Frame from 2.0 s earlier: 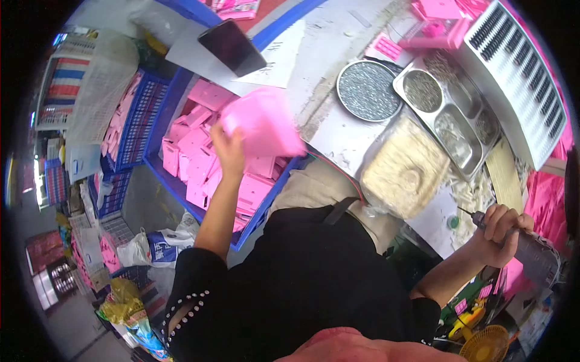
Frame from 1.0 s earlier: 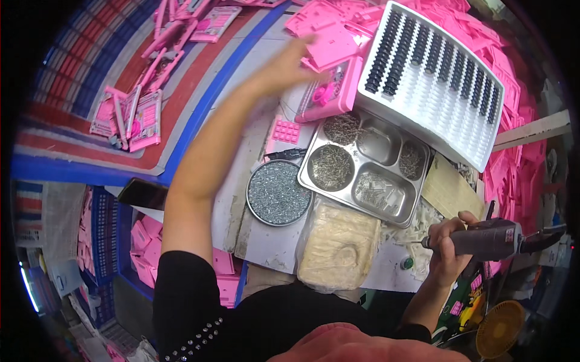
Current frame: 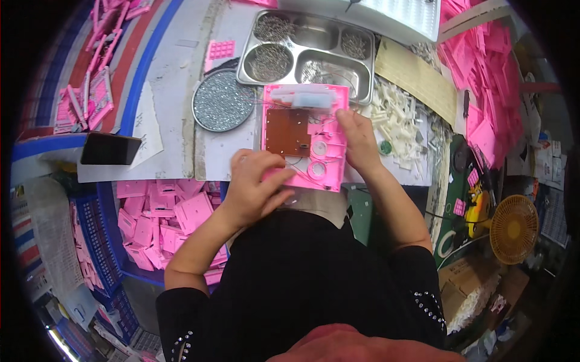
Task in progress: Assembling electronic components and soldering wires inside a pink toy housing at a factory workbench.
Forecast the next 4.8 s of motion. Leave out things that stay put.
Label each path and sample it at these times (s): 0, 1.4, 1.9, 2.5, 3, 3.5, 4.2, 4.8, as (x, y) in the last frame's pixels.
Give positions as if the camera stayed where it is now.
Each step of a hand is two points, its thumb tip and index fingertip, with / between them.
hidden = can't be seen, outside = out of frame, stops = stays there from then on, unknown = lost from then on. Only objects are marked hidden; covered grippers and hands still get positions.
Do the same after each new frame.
small round black speaker: hidden hidden hidden hidden hidden hidden (318, 144) (308, 159)
left hand: (286, 189)/(290, 166) (301, 194)/(306, 185) (272, 207)/(265, 205) (267, 186)/(267, 178) stops
right hand: (336, 110)/(323, 119) (312, 186)/(308, 162) (277, 188)/(274, 176) (416, 56)/(417, 54) outside outside (327, 149)/(328, 138) (315, 172)/(315, 163)

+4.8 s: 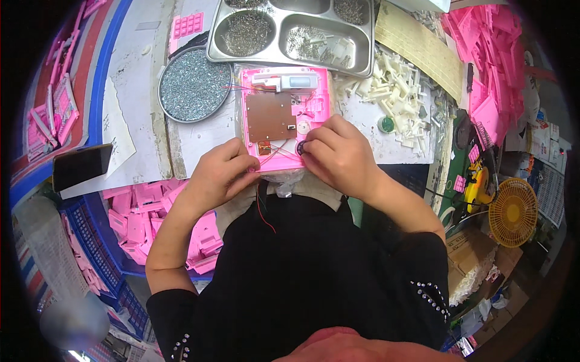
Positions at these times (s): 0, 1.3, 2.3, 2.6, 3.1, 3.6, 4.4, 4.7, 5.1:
pink toy housing with circuit board: (285, 118) (297, 122) stops
white plastic latch: hidden (400, 73) (370, 40) (366, 46) (376, 53) (364, 53) (381, 57) (370, 83) (403, 67)
small metal spring: hidden hidden (343, 55) (339, 53) (344, 49) (349, 40) (348, 52) (341, 66) (353, 57)
left hand: (256, 176)/(254, 166) (353, 57)/(355, 49) (341, 60)/(331, 57) (339, 62)/(329, 50) (339, 36)/(343, 60) (346, 38)/(338, 44) (344, 39)/(341, 61) (348, 53)/(344, 77) (350, 49)/(343, 65)
right hand: (310, 157)/(311, 149) (386, 67)/(384, 63) (351, 38)/(346, 49) (346, 44)/(345, 57) (352, 51)/(353, 47) (356, 27)/(349, 52) (356, 51)/(356, 57) (355, 76)/(359, 65) (374, 55)/(375, 51)

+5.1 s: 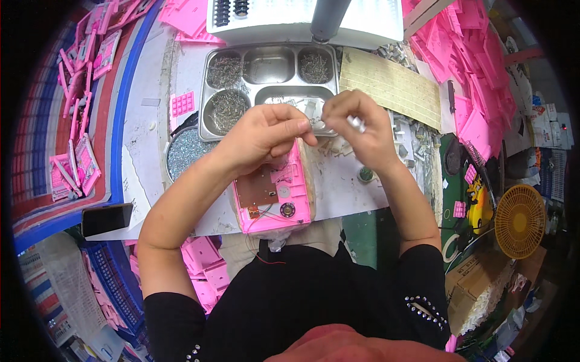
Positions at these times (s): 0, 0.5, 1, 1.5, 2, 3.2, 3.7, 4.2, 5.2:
white plastic latch: (355, 123) (343, 124) (336, 115) (341, 132) (339, 126) (317, 175) (297, 191) (290, 193) (287, 192)
left hand: (304, 120)/(304, 135) (297, 113)/(292, 134) (304, 129)/(295, 122) (292, 115)/(282, 140) (301, 121)/(285, 145) (272, 181)/(282, 178) (266, 209)/(266, 202) (268, 208)/(268, 202) (277, 175)/(277, 169)
right hand: (326, 120)/(327, 115) (317, 115)/(318, 119) (309, 110)/(317, 140) (309, 131)/(309, 119) (312, 122)/(306, 127) (325, 187)/(316, 165) (307, 196)/(305, 186) (299, 200)/(297, 188) (300, 193)/(299, 187)

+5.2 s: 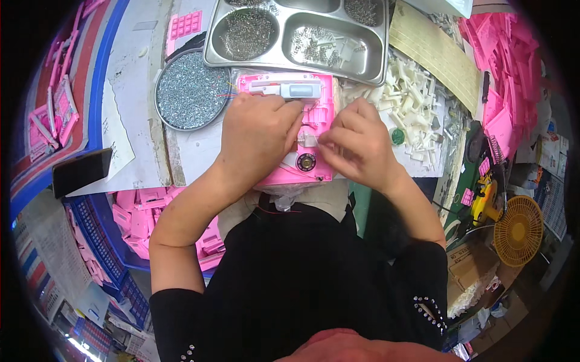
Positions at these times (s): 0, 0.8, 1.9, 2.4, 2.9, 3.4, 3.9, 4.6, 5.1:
gray electric screwdriver: outside outside outside outside (395, 70) (402, 65) (403, 64) (406, 57) (419, 57)
left hand: (299, 117)/(301, 110) (295, 125)/(294, 120) (273, 133)/(281, 121) (303, 145)/(300, 124) (300, 145)/(300, 122) (292, 140)/(295, 122) (293, 140)/(298, 119) (299, 122)/(294, 112) (301, 118)/(297, 109)
right hand: (325, 144)/(327, 137) (317, 119)/(318, 111) (331, 134)/(312, 114) outside (299, 90)/(317, 54) (304, 87)/(321, 53) (306, 85)/(322, 53) (309, 83)/(325, 51) (317, 71)/(330, 43)

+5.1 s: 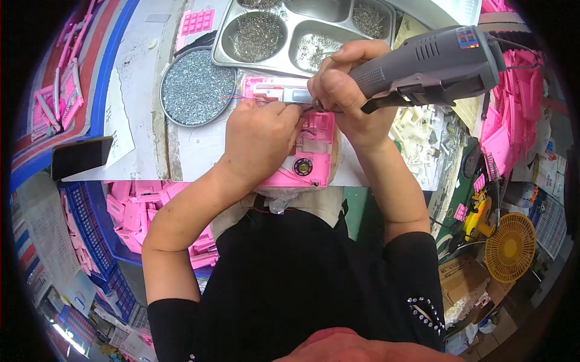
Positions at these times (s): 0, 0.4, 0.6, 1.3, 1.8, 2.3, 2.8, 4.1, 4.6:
gray electric screwdriver: (419, 70) (406, 67) (399, 61) (405, 77) (400, 61) (422, 62) (444, 57) (456, 46) (467, 69)
left hand: (301, 123)/(298, 114) (291, 124)/(289, 118) (294, 124)/(292, 117) (291, 123)/(286, 119) (299, 123)/(294, 115) (299, 121)/(297, 115) (296, 121)/(290, 123) (284, 128)/(295, 115) (282, 129)/(286, 119)
right hand: (320, 78)/(335, 52) (296, 86)/(316, 61) (295, 84)/(311, 62) (300, 86)/(319, 61) (302, 81)/(315, 60) (325, 73)/(339, 48) (358, 64)/(369, 36) (377, 40)/(388, 23) (398, 68)/(407, 38)

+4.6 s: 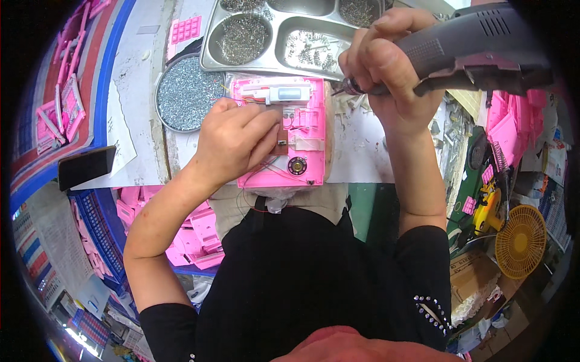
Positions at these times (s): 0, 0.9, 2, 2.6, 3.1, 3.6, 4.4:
gray electric screwdriver: (458, 50) hidden hidden hidden outside stops
small gray and yellow solenoid: hidden hidden hidden (350, 197) (394, 170) (385, 170) (404, 174)
left hand: (274, 128)/(277, 118) (281, 133)/(283, 116) (242, 150)/(244, 145) (343, 212)/(331, 200) (401, 37)/(396, 32) (385, 5)/(386, 1) (379, 15)/(375, 10)
right hand: (375, 55)/(383, 21) (456, 15)/outside (447, 119)/(453, 120) (351, 211)/(341, 179) (383, 183)/(391, 152) (375, 184)/(382, 152) (392, 185)/(404, 155)

